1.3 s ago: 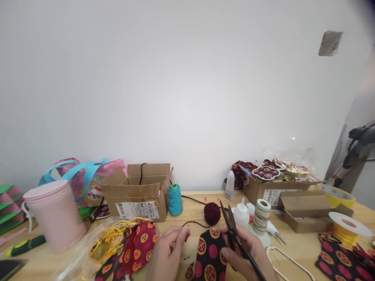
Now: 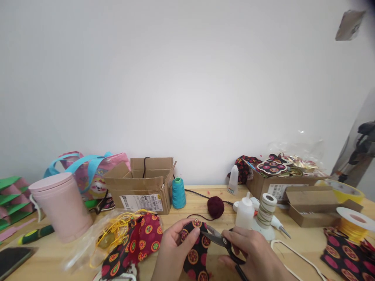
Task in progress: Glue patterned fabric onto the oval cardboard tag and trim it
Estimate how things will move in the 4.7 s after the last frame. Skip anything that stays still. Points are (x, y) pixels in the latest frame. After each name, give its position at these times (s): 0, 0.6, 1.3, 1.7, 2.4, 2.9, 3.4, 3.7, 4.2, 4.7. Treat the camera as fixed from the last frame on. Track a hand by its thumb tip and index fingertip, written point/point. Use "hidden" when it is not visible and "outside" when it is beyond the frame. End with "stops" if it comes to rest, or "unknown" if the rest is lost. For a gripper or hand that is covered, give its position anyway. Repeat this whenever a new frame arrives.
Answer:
black scissors: (226, 243) (225, 242) (227, 243) (228, 241) (225, 245) (226, 245) (226, 245) (226, 244) (232, 232) (224, 239)
oval tag covered in black patterned fabric: (196, 250) (196, 250) (195, 252) (194, 252) (192, 250) (192, 252) (193, 252) (193, 253) (194, 251) (208, 256)
left hand: (200, 228)/(199, 221) (200, 227)/(200, 222) (202, 231)/(201, 225) (200, 231)/(201, 226) (196, 228)/(195, 222) (197, 229)/(197, 224) (201, 232)/(201, 227) (200, 233)/(202, 228) (201, 234)/(200, 229) (210, 240)/(206, 231)
right hand: (225, 257)/(225, 251) (225, 254)/(227, 255) (228, 251)/(230, 252) (228, 253)/(234, 254) (229, 275)/(223, 240) (228, 262)/(229, 256) (229, 261)/(229, 255) (230, 258)/(229, 252) (224, 243)/(238, 252) (214, 257)/(213, 245)

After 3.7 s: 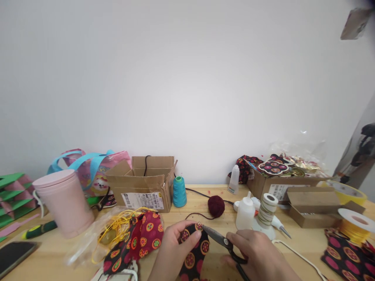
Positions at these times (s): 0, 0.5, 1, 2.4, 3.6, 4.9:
black scissors: (227, 243) (232, 231) (224, 238) (223, 252) (225, 251) (234, 246)
oval tag covered in black patterned fabric: (194, 251) (195, 249) (208, 253) (212, 270) (214, 272) (213, 249)
left hand: (201, 231)/(202, 227) (202, 232)/(201, 227) (211, 238)/(207, 229) (213, 246)/(209, 256) (198, 232)/(199, 250) (213, 252)/(216, 246)
right hand: (230, 256)/(229, 250) (225, 241)/(238, 250) (215, 255)/(213, 243) outside/(218, 268) outside/(219, 268) (222, 252)/(221, 242)

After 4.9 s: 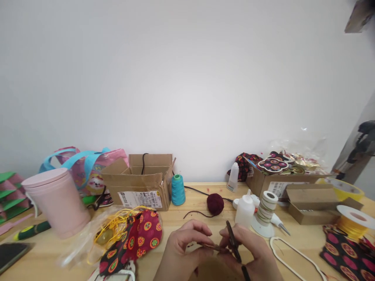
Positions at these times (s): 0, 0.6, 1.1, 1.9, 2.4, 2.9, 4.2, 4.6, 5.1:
black scissors: (234, 245) (238, 230) (240, 228) (225, 244) (224, 240) (225, 244) stops
oval tag covered in black patterned fabric: (212, 248) (201, 225) (216, 228) (182, 221) (183, 222) (194, 226) (194, 225) (194, 225) (186, 221)
left hand: (212, 252)/(215, 246) (198, 235)/(211, 233) (209, 237)/(194, 203) (190, 224)/(183, 210) (190, 225)/(182, 209) (204, 227)/(199, 220) (204, 227)/(200, 219) (203, 228)/(199, 220) (195, 224)/(189, 215)
right hand: (222, 252)/(221, 242) (227, 234)/(226, 223) (228, 238)/(228, 222) (240, 272)/(215, 257) (249, 258)/(215, 252) (223, 258)/(211, 240) (219, 250)/(216, 251) (222, 250)/(216, 249) (224, 254)/(214, 245)

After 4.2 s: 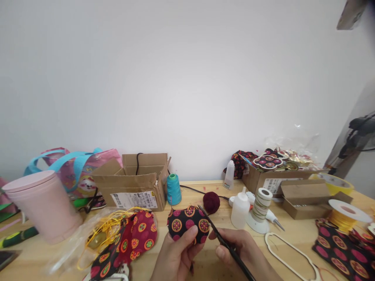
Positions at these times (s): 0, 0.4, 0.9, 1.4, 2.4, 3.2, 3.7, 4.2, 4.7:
oval tag covered in black patterned fabric: (189, 225) (188, 225) (181, 222) (183, 222) (182, 221) (181, 222) (182, 222) (181, 222) (179, 223)
left hand: (199, 227)/(195, 218) (198, 228)/(194, 219) (189, 224)/(184, 216) (190, 225)/(185, 215) (190, 224)/(185, 215) (190, 224)/(184, 211) (190, 223)/(185, 212) (189, 223)/(184, 212) (187, 224)/(181, 213)
right hand: (213, 250)/(211, 250) (217, 249)/(211, 248) (218, 254)/(209, 245) (217, 253)/(210, 252) (213, 257)/(212, 253) (219, 249)/(212, 242) (215, 255)/(215, 254) (219, 256)/(214, 251) (224, 258)/(215, 246)

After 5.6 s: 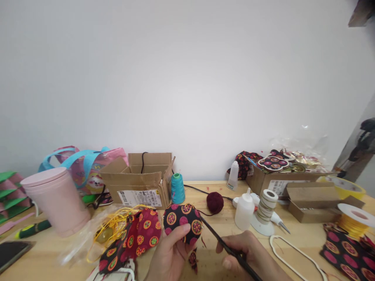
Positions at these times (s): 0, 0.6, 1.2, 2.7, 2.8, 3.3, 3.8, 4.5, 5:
black scissors: (227, 248) (227, 247) (223, 250) (224, 244) (224, 242) (223, 242) (222, 241) (226, 239) (223, 244)
oval tag covered in black patterned fabric: (183, 223) (183, 223) (182, 224) (193, 228) (193, 228) (193, 228) (192, 227) (185, 221) (192, 225)
left hand: (191, 225)/(186, 218) (191, 224)/(188, 212) (190, 222)/(185, 222) (204, 229)/(203, 229) (205, 230)/(204, 230) (204, 228)/(202, 228) (204, 229)/(202, 229) (194, 219)/(192, 214) (202, 222)/(203, 218)
right hand: (221, 260)/(218, 255) (220, 265)/(218, 258) (231, 271)/(212, 251) (224, 251)/(220, 261) (224, 250)/(224, 267) (223, 248)/(216, 262) (222, 247)/(217, 263) (229, 252)/(212, 240) (220, 250)/(214, 257)

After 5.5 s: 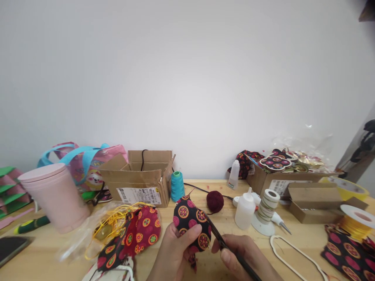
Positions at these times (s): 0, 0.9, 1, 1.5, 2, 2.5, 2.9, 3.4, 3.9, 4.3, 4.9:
oval tag covered in black patterned fabric: (192, 224) (192, 225) (192, 225) (189, 224) (196, 230) (199, 233) (198, 231) (203, 239) (203, 237) (204, 240) (203, 242)
left hand: (202, 223)/(202, 220) (202, 226)/(203, 219) (202, 225)/(202, 219) (197, 219)/(198, 215) (203, 225)/(204, 225) (206, 226)/(206, 226) (202, 221)/(204, 223) (213, 231)/(211, 230) (211, 230)/(211, 229) (213, 233)/(212, 231) (211, 234)/(211, 230)
right hand: (221, 249)/(218, 266) (217, 257)/(226, 269) (216, 257)/(228, 269) (216, 266)/(216, 261) (220, 260)/(215, 259) (214, 254)/(221, 269) (220, 261)/(212, 261) (219, 249)/(211, 259) (219, 249)/(214, 260) (225, 256)/(214, 260) (220, 248)/(219, 265)

